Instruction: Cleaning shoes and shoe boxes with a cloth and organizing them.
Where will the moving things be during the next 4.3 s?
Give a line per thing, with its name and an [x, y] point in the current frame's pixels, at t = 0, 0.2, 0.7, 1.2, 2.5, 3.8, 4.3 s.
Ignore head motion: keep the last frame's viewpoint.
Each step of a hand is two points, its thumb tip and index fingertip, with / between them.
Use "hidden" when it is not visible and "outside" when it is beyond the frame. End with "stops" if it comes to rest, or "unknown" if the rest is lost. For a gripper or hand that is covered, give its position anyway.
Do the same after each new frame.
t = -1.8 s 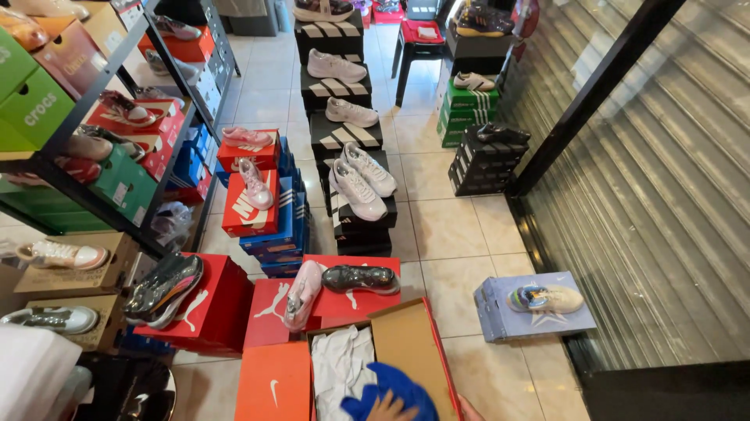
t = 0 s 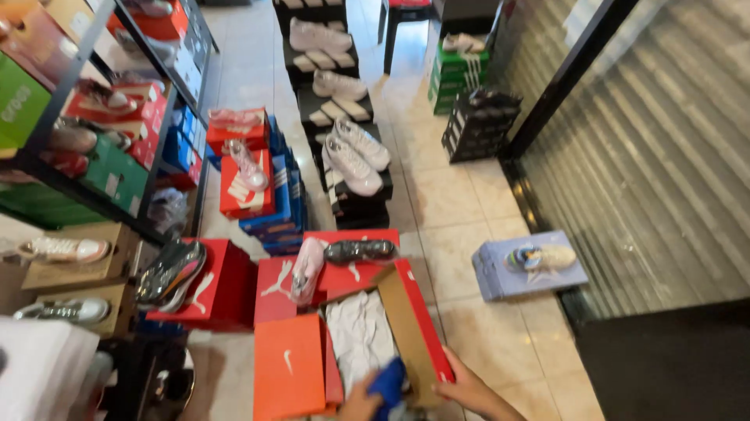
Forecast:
blue cleaning cloth: [388, 386] [331, 400] [265, 402] [314, 339] outside outside outside
red Puma shoe box with white logo: [381, 333] [362, 344] [372, 342] [370, 348] outside outside outside
left hand: [380, 397]/[385, 375] [320, 388]/[329, 385] [297, 384]/[291, 394] [346, 326]/[339, 310] outside outside outside
right hand: [438, 388]/[434, 348] [386, 412]/[400, 359] outside/[365, 384] [403, 389]/[418, 403] outside outside outside

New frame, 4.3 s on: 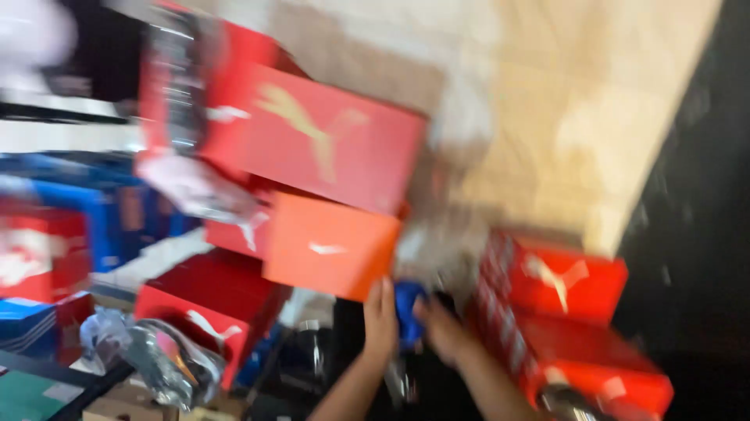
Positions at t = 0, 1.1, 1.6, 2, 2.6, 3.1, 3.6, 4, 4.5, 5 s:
blue cleaning cloth: [408, 312] [294, 270] [291, 254] [292, 254] [295, 270] [289, 318] [415, 263] [385, 163] [283, 107] [286, 102]
red Puma shoe box with white logo: [240, 229] [252, 220] [259, 225] [264, 226] [246, 231] [207, 271] [330, 161] [329, 131] [340, 129] [331, 138]
left hand: [389, 281]/[398, 278] [235, 227]/[223, 216] [241, 227]/[210, 230] [241, 227]/[221, 229] [193, 241]/[167, 236] [93, 300]/[56, 296] [202, 167]/[157, 159] [249, 117]/[226, 129] [225, 120]/[243, 121] [231, 116]/[236, 111]
right hand: [410, 288]/[407, 285] [292, 252]/[304, 256] [300, 237]/[292, 243] [301, 237]/[289, 241] [309, 246]/[296, 250] [304, 276]/[295, 279] [447, 239]/[435, 241] [399, 188]/[425, 98] [262, 155]/[235, 121] [249, 95]/[249, 38]

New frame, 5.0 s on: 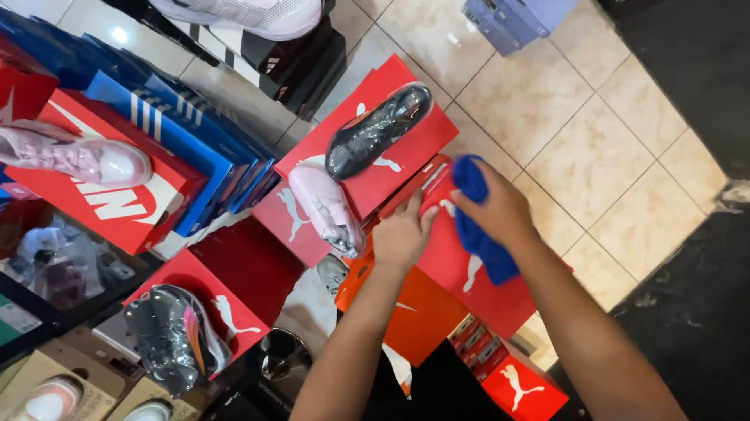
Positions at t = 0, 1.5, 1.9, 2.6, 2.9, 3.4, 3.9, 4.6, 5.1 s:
blue cleaning cloth: [480, 222] [470, 249] [461, 232] [495, 290] [529, 296] [524, 386] [449, 311] [452, 296] [484, 322]
red Puma shoe box with white logo: [475, 248] [484, 252] [480, 258] [460, 245] [456, 240] [481, 250] [497, 250] [483, 248] [481, 247]
left hand: [433, 207]/[419, 192] [424, 205]/[418, 201] [424, 206]/[418, 192] [424, 201]/[413, 192] [427, 200]/[414, 191] [438, 210]/[429, 188] [437, 318]/[425, 291] [447, 286]/[423, 274] [457, 308]/[448, 291]
right hand: [454, 200]/[473, 158] [438, 253]/[445, 220] [441, 229]/[461, 199] [455, 285]/[492, 264] [525, 278]/[543, 273] [526, 379]/[523, 349] [480, 318]/[479, 283] [487, 233]/[508, 196] [486, 240]/[507, 203]

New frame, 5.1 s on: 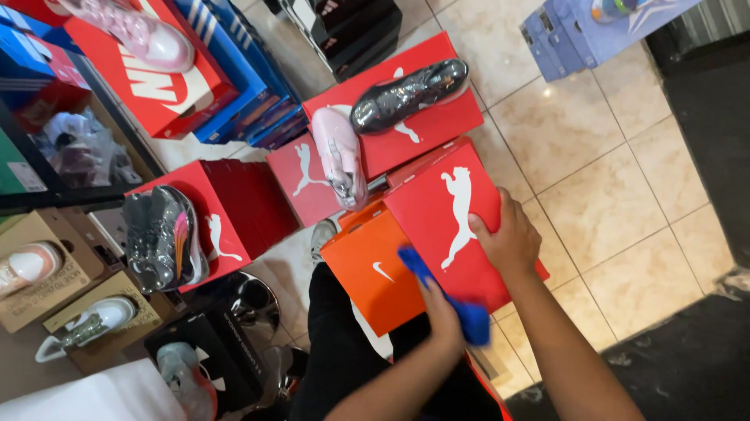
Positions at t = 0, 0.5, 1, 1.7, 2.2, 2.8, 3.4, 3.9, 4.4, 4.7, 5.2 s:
blue cleaning cloth: [449, 299] [410, 177] [372, 185] [420, 260] [451, 299] [441, 261] [554, 194] [552, 178] [542, 147] [563, 264] [527, 295]
red Puma shoe box with white logo: [465, 225] [468, 229] [463, 225] [462, 229] [462, 228] [470, 244] [473, 220] [444, 223] [440, 229] [458, 231] [452, 232]
left hand: [427, 278]/[423, 264] [425, 154]/[425, 154] [366, 178]/[365, 174] [402, 256]/[396, 258] [428, 292]/[428, 277] [425, 254]/[424, 245] [544, 203]/[560, 190] [547, 195]/[552, 182] [532, 160]/[537, 153] [541, 255]/[541, 248] [498, 296]/[509, 288]
right hand: [472, 219]/[501, 189] [467, 218]/[498, 189] [464, 218]/[496, 189] [465, 218]/[498, 190] [464, 219]/[498, 191] [529, 238]/[519, 201] [536, 284]/[558, 266] [500, 299]/[526, 268] [501, 307]/[524, 270] [513, 303]/[540, 269] [511, 318]/[525, 294]

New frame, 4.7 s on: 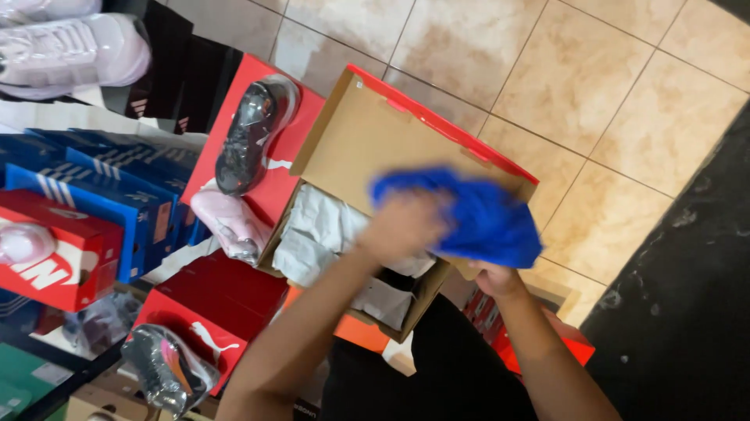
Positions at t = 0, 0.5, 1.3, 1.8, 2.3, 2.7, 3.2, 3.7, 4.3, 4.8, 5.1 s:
blue cleaning cloth: [466, 218] [432, 279] [278, 288] [467, 401] [507, 382] [501, 386] [502, 399] [269, 376] [300, 299] [296, 288] [287, 280]
red Puma shoe box with white logo: [375, 228] [379, 227] [365, 258] [548, 363] [554, 363] [546, 358] [559, 375] stops
left hand: [436, 223]/[440, 211] [400, 298]/[413, 280] [292, 253]/[291, 248] [477, 361]/[460, 339] [511, 358]/[495, 348] [511, 362]/[494, 358] [485, 365]/[492, 373] [202, 333]/[221, 324] [263, 237]/[260, 231] [258, 223]/[242, 216] [265, 228]/[245, 219]
right hand: [469, 265]/[478, 216] [478, 278]/[483, 245] [412, 283]/[449, 265] [609, 386]/[618, 370] [587, 375]/[595, 371] [583, 374]/[596, 379] [518, 372]/[518, 360] [288, 368]/[280, 353] [309, 284]/[306, 286] [305, 273]/[304, 282] [292, 270]/[294, 274]

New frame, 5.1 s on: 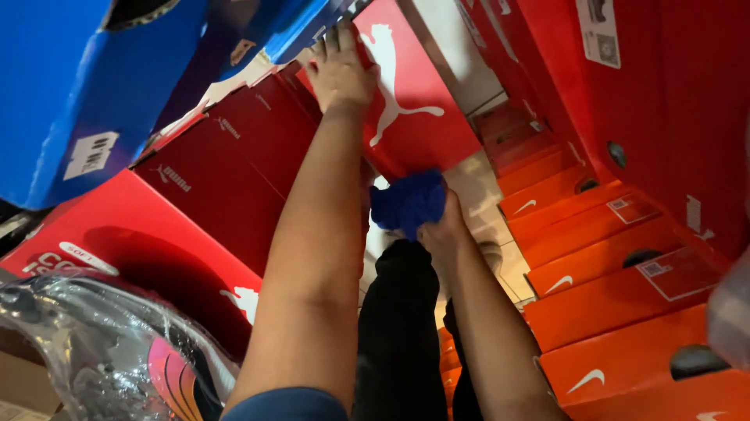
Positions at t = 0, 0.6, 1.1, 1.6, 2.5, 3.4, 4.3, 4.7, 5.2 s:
blue cleaning cloth: [408, 203] [407, 229] [395, 275] [386, 287] [591, 402] hidden hidden hidden hidden
red Puma shoe box with white logo: [401, 94] [405, 120] [385, 157] [350, 175] outside hidden hidden hidden hidden
left hand: [370, 62]/[340, 20] [370, 75]/[341, 41] [333, 113]/[297, 58] [273, 161]/[204, 74] unknown
right hand: [423, 188]/[431, 201] [428, 193]/[424, 192] [418, 229]/[423, 216] [417, 248]/[435, 223] [635, 389]/[640, 335] unknown

